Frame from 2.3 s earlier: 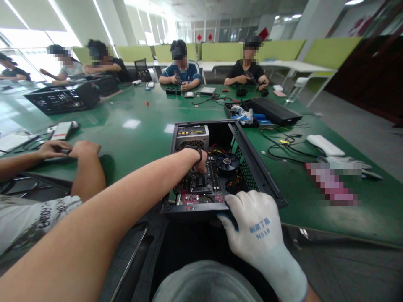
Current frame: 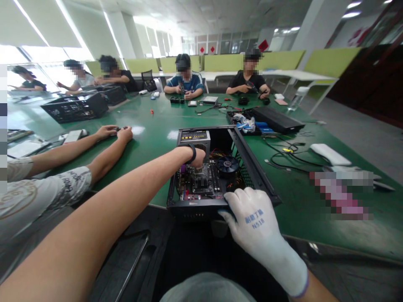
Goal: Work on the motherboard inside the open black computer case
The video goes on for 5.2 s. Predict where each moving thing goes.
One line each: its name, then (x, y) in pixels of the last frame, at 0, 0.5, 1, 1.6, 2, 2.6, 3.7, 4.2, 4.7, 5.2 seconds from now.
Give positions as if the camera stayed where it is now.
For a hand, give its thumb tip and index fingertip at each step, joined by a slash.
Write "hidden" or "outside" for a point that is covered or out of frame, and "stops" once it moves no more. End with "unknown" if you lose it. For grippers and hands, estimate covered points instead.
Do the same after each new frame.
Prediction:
left hand: (200, 167)/(200, 165) (196, 175)/(201, 174) (197, 180)/(200, 171) (199, 180)/(200, 173) (201, 183)/(202, 175) (197, 181)/(200, 175) (196, 181)/(199, 175) (203, 179)/(204, 173) (202, 183)/(201, 175) (199, 181)/(200, 172)
right hand: (224, 209)/(228, 201) (227, 221)/(231, 215) stops

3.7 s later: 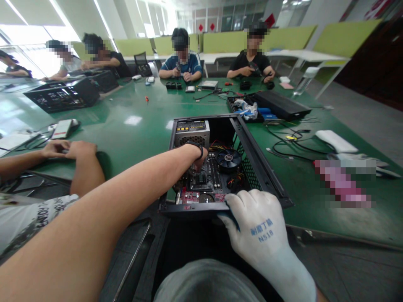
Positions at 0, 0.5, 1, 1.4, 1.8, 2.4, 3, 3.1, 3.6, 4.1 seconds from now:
open black computer case: (219, 166) (218, 168) (218, 168) (219, 168) (219, 166) (218, 167) (210, 137) (209, 129) (204, 112) (211, 135)
right hand: (225, 212)/(229, 204) (224, 213)/(229, 205) (223, 213)/(229, 205) (225, 213)/(229, 204) (225, 212)/(229, 204) (225, 212)/(228, 204) (215, 152)/(220, 146) (212, 140)/(218, 134) (208, 122)/(212, 115) (211, 150)/(216, 143)

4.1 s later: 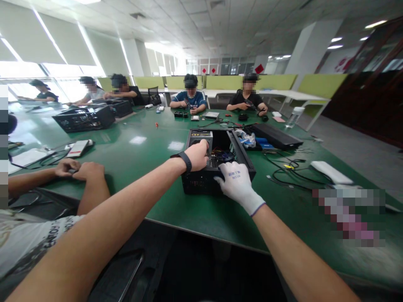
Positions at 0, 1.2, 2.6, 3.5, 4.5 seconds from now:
open black computer case: (216, 163) (227, 198) stops
left hand: (206, 158)/(208, 149) (205, 202)/(204, 191) (200, 199)/(203, 191) stops
right hand: (216, 176)/(221, 170) (233, 249)/(236, 240) stops

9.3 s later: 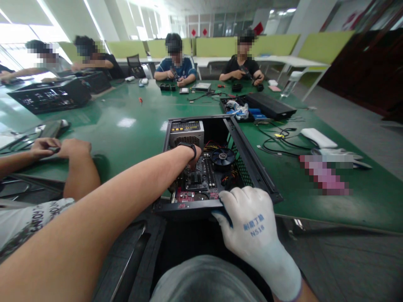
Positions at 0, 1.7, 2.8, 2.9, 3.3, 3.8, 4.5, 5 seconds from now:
open black computer case: (213, 166) (212, 167) (198, 114) (197, 117) (203, 135) (211, 165) (213, 167) (214, 167)
left hand: (194, 174)/(194, 162) (211, 156)/(202, 154) (174, 113)/(172, 122) (173, 112)/(171, 120) (193, 124)/(192, 119) (192, 167)/(195, 159) (190, 175)/(194, 163) (193, 174)/(195, 162)
right hand: (219, 210)/(222, 200) (214, 208)/(223, 200) (201, 123)/(205, 117) (200, 126)/(205, 119) (202, 151)/(210, 145) (215, 207)/(221, 201) (216, 212)/(222, 206) (215, 212)/(222, 205)

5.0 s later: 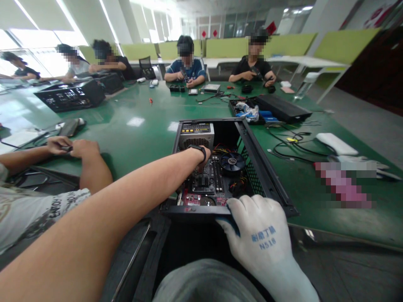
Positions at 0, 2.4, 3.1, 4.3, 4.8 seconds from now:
open black computer case: (224, 170) (222, 168) (208, 117) (219, 166) (220, 168)
right hand: (224, 217)/(231, 210) (224, 210)/(232, 205) (210, 124)/(217, 118) (222, 204)/(227, 196) (225, 211)/(230, 203)

